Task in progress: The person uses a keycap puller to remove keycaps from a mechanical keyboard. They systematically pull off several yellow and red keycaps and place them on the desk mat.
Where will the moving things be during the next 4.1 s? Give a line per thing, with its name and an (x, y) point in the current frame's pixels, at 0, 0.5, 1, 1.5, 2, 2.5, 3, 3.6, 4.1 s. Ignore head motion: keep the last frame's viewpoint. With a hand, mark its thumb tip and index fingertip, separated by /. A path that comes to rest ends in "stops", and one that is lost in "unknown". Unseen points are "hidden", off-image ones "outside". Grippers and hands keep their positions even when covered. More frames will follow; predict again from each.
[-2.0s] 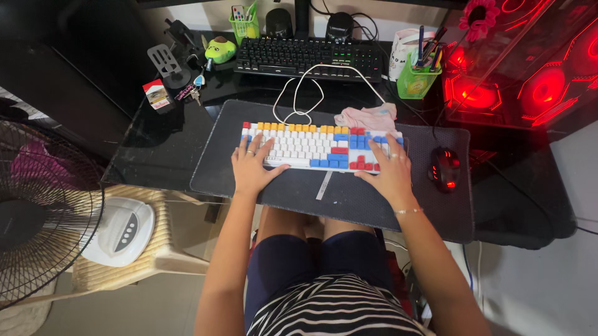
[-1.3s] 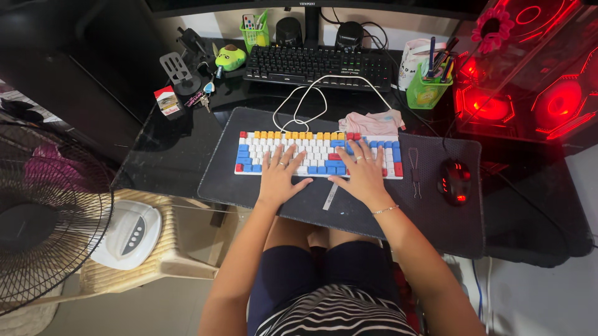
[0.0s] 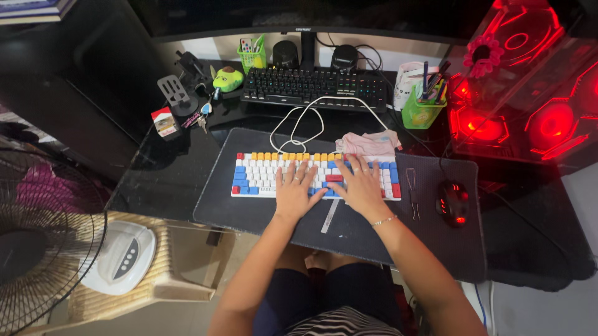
pink cleaning cloth: (369, 143) (366, 146) (353, 140) (289, 172) (289, 169) (307, 171) (283, 162) (294, 161) (288, 156)
left hand: (326, 190)/(314, 166) (296, 183)/(286, 156) (302, 191)/(294, 166) (254, 179)/(235, 164) (274, 199)/(238, 165) (275, 197)/(238, 168) (274, 199)/(242, 170) stops
right hand: (330, 186)/(338, 160) (357, 150)/(346, 141) (352, 139)/(354, 133) (289, 179)/(282, 156) (254, 183)/(243, 170) (290, 187)/(277, 169) (252, 167)/(242, 153) (266, 157)/(257, 143) (253, 159)/(251, 157)

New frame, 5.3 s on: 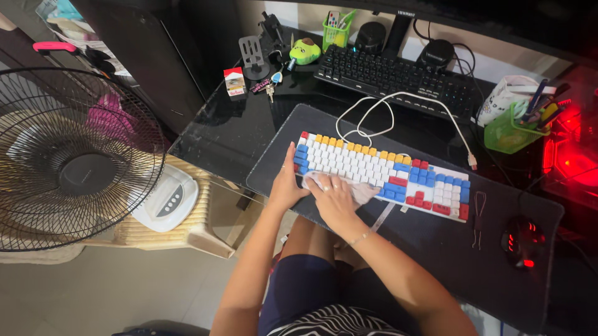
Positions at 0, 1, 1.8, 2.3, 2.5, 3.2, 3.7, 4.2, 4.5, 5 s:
pink cleaning cloth: (348, 189) (387, 203) (400, 216) (416, 224) (409, 214) (419, 212) (434, 185) (490, 167) (480, 164) (483, 167)
left hand: (312, 189)/(290, 144) (347, 170)/(340, 145) (344, 168)/(346, 155) (345, 175)/(344, 154) (358, 178)/(359, 157) (367, 184)/(371, 163) (398, 198)/(400, 173) (400, 199)/(402, 172) (400, 199)/(402, 172) (422, 213)/(426, 185)
right hand: (319, 198)/(309, 180) (349, 188)/(345, 172) (364, 209)/(355, 198) (391, 217)/(383, 206) (398, 198)/(395, 179) (424, 187)/(423, 174) (437, 172)/(431, 166) (506, 156)/(502, 146) (485, 177)/(485, 165) (484, 206)/(498, 196)

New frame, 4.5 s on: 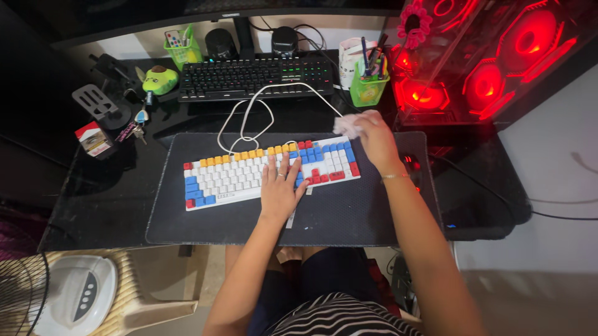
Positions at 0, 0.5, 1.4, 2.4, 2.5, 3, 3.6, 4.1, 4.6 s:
wire keycap puller: hidden hidden (225, 168) (168, 176) (168, 176) (170, 170) (167, 172) (163, 172) (170, 169)
left hand: (308, 182)/(298, 159) (329, 186)/(320, 160) (228, 206)/(192, 187) (230, 202)/(207, 187) stops
right hand: (361, 132)/(355, 123) (374, 155)/(379, 142) (231, 152)/(230, 160) (162, 161)/(183, 173) (162, 158)/(182, 173) (173, 146)/(189, 164) (167, 154)/(185, 170) (165, 157)/(186, 172) (177, 152)/(192, 170)

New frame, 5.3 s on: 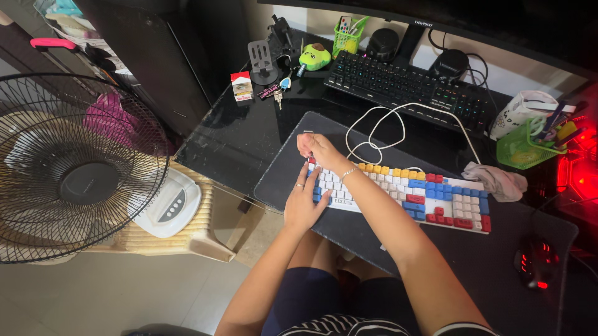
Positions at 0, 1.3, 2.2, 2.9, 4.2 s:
left hand: (330, 193)/(318, 168) (330, 195)/(318, 169) (332, 193)/(320, 169) (321, 176)/(301, 159) (308, 161)/(308, 155)
right hand: (302, 131)/(306, 150) (307, 142)/(303, 146) (303, 149)/(310, 154) (305, 147)/(306, 153) (298, 154)/(309, 155)

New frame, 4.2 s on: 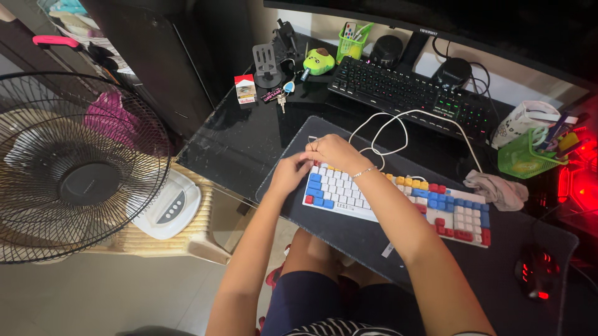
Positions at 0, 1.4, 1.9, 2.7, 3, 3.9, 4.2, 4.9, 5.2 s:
wire keycap puller: (312, 147) (315, 150) (320, 151) (317, 153) (316, 152) (313, 156) (313, 152) (316, 150) (325, 140)
left hand: (312, 164)/(310, 158) (309, 168)/(312, 158) (315, 176)/(312, 158) (310, 169)/(309, 156) (307, 165)/(307, 161) stops
right hand: (302, 157)/(312, 159) (307, 165)/(314, 157) (306, 160)/(314, 158) (306, 163)/(310, 161) (305, 164)/(312, 159) (307, 162)/(310, 160) (306, 159)/(308, 157) (308, 156)/(310, 155) (317, 145)/(316, 146)

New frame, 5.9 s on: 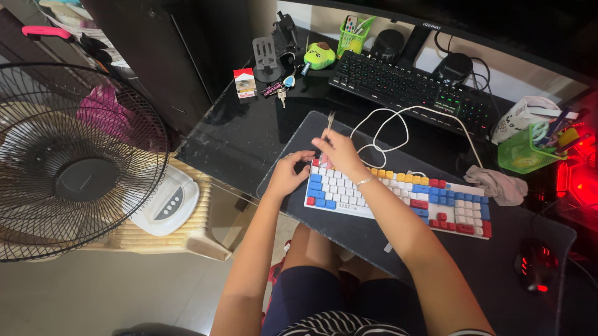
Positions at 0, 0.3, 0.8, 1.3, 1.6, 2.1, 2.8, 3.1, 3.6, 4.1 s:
wire keycap puller: (324, 138) (324, 134) (320, 137) (313, 149) (317, 152) (329, 137) (324, 140) (322, 145) (329, 149) (319, 147)
red keycap: (316, 162) (316, 162) (316, 162) (317, 160) (318, 158) (319, 155) (307, 158) (294, 164) hidden hidden
left hand: (309, 168)/(311, 153) (308, 169)/(313, 154) (309, 171)/(313, 156) (311, 188)/(313, 151) (317, 212)/(305, 149) (314, 194)/(308, 153) (303, 162)/(305, 157) (291, 162)/(296, 158) (294, 170)/(292, 164) (322, 216)/(302, 160)
right hand: (315, 141)/(322, 148) (314, 136)/(320, 144) (309, 143)/(315, 147) (305, 160)/(313, 155) (307, 161)/(314, 156) (316, 149)/(322, 145) (311, 146)/(312, 145) (310, 154)/(312, 151) (318, 153)/(320, 154) (307, 155)/(312, 156)

